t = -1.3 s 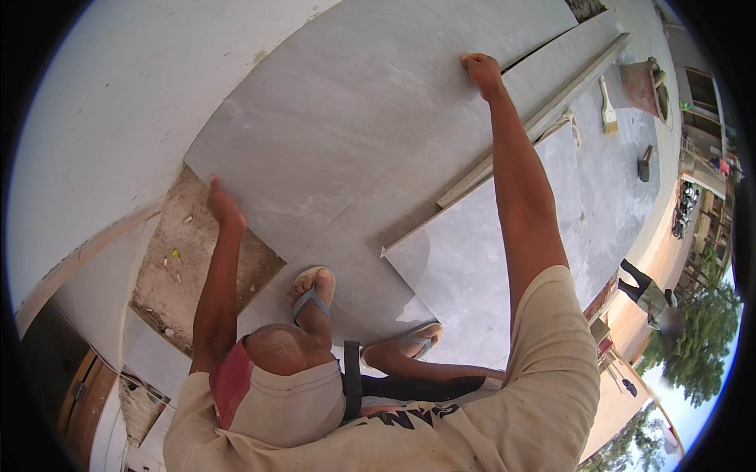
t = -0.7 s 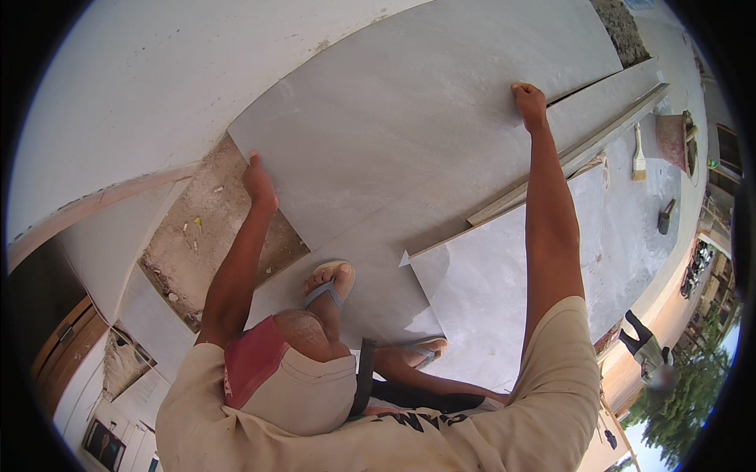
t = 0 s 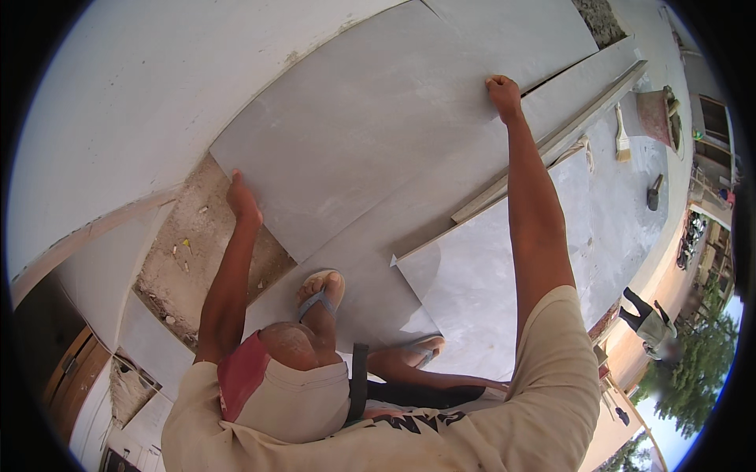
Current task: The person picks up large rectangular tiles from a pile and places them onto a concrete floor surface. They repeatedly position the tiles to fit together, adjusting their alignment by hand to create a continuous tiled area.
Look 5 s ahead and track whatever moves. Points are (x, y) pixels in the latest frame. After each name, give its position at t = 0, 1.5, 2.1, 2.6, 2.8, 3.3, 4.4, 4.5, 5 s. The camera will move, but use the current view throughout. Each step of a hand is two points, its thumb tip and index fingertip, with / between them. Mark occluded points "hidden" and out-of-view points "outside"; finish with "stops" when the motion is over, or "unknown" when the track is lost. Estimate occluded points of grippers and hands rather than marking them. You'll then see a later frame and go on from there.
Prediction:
large grey rectangular tile: (352, 130) (355, 123) (352, 135) (352, 134) (353, 132) (353, 128) (563, 238) (593, 287) outside
left hand: (234, 171)/(245, 173) (235, 170)/(244, 173) (236, 170)/(247, 175) (236, 171)/(246, 175) (235, 170)/(245, 174) (231, 172)/(240, 174) (392, 112)/(387, 121) (432, 101)/(412, 116) unknown
right hand: (486, 80)/(487, 81) (492, 83)/(492, 81) (493, 82)/(493, 79) (492, 84)/(492, 80) (493, 84)/(492, 79) (498, 84)/(497, 81) (624, 313)/(617, 311) (632, 352)/(624, 351) outside

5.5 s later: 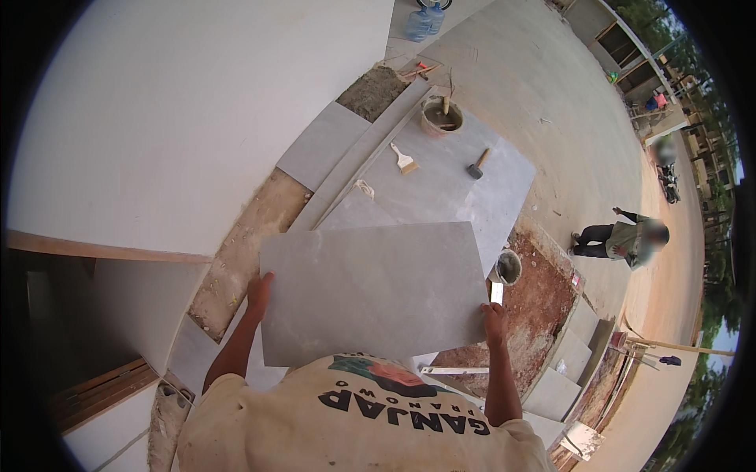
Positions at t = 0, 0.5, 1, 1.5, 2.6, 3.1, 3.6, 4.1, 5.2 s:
large grey rectangular tile: (373, 293) (417, 242) (432, 182) (427, 129) (337, 137) (329, 145) stops
left hand: (272, 272)/(269, 279) (310, 248)/(304, 254) (339, 199)/(327, 208) (361, 170)/(355, 179) (297, 171)/(298, 176) (294, 175)/(294, 179) stops
right hand: (486, 306)/(484, 309) (522, 234)/(522, 239) (523, 167)/(522, 172) (491, 97)/(492, 101) (375, 106)/(377, 108) (366, 114)/(367, 116) stops

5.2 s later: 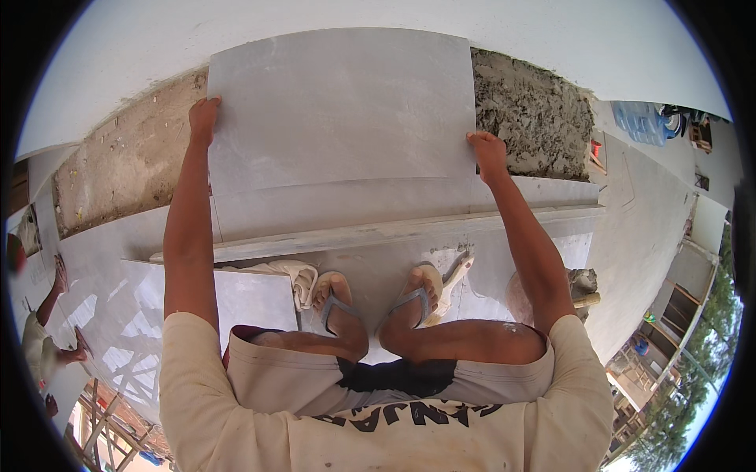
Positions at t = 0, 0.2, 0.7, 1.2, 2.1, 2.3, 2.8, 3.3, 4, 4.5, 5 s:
large grey rectangular tile: (340, 104) (342, 103) (347, 107) (340, 102) (313, 146) (298, 171) (289, 184) (330, 131) (347, 105) (344, 109) (340, 107)
left hand: (219, 98)/(219, 100) (215, 99)/(214, 103) (214, 97)/(212, 103) (219, 98)/(220, 102) (167, 165)/(170, 167) (157, 208)/(160, 207) (160, 224)/(163, 220) (192, 139)/(195, 145) (217, 100)/(218, 109) (223, 99)/(223, 106) (226, 98)/(222, 106)
right hand: (469, 134)/(470, 138) (466, 133)/(467, 138) (463, 132)/(466, 137) (467, 133)/(469, 138) (459, 157)/(459, 159) (440, 166)/(444, 171) (429, 168)/(435, 172) (471, 148)/(473, 154) (480, 134)/(479, 139) stops

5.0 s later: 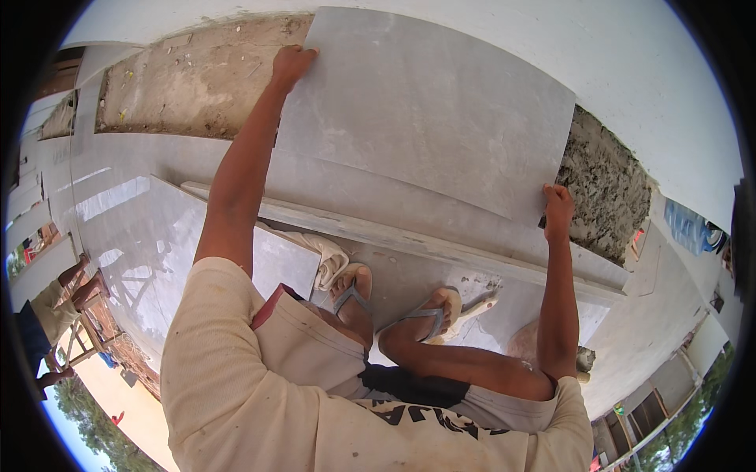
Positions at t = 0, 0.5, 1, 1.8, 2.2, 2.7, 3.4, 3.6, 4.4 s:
left hand: (316, 52)/(309, 58) (315, 52)/(310, 56) (314, 55)/(312, 56) (324, 67)/(306, 48) (388, 174)/(400, 149) (387, 176)/(400, 164) (377, 175)/(394, 164) (376, 175)/(390, 162) (306, 85)/(293, 93)

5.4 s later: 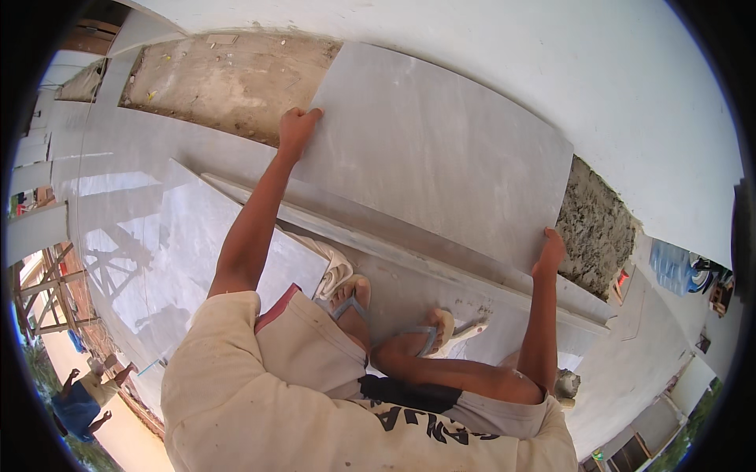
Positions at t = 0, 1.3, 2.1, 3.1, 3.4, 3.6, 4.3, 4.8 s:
large grey rectangular tile: (439, 153) hidden hidden hidden hidden hidden hidden (150, 96)
left hand: (322, 111)/(310, 123) outside (79, 431)/(88, 431) unknown

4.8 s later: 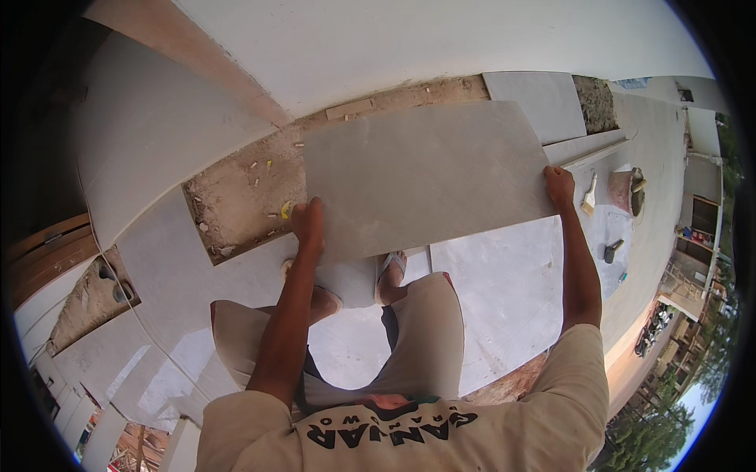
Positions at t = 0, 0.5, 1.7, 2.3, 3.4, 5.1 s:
large grey rectangular tile: (428, 177) (442, 145) (429, 138) (427, 139) (414, 139) (436, 137)
left hand: (318, 202)/(317, 213) (356, 161)/(354, 168) (359, 162)/(354, 170) (353, 140)/(349, 145) (346, 143)/(340, 143) (329, 151)/(329, 150)
right hand: (550, 169)/(550, 178) (535, 145)/(536, 151) (511, 127)/(512, 132) (509, 128)/(509, 132) (505, 127)/(504, 132) (528, 138)/(528, 143)

